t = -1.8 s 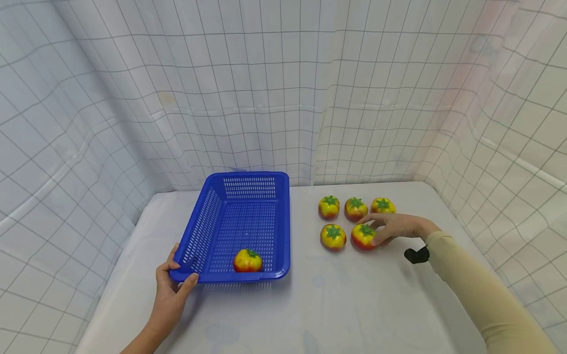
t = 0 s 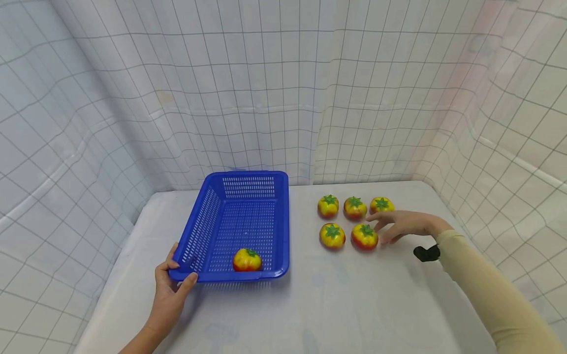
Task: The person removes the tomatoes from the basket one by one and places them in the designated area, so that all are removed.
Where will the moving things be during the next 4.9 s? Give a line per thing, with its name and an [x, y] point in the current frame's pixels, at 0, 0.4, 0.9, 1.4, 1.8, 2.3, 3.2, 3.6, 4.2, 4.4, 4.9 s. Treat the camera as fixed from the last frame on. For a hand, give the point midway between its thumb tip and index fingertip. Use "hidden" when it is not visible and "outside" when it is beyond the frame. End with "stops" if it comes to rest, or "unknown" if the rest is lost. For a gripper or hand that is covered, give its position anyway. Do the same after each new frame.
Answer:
right hand: [364, 231] [369, 225] [365, 220] [352, 210] [330, 211] [297, 210] [248, 225] [240, 237] [237, 250] [235, 257] [237, 261]

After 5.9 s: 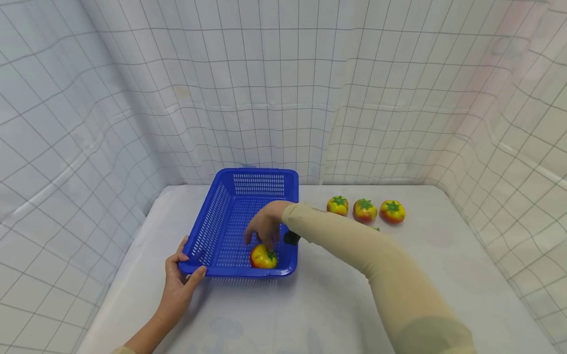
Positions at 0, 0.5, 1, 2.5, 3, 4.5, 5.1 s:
yellow-red tomato with green stem: [263, 258] [257, 259] [259, 259] [257, 253] [259, 237] [315, 213] [333, 212]
right hand: [251, 248] [249, 254] [250, 256] [247, 251] [250, 237] [307, 210] [325, 209]

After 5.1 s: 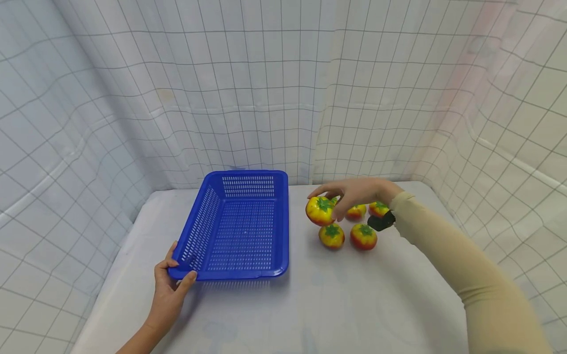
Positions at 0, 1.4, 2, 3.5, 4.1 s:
yellow-red tomato with green stem: [321, 210] [374, 212] [390, 221] [395, 236] [395, 236]
right hand: [313, 208] [366, 211] [382, 218] [388, 232] [387, 233]

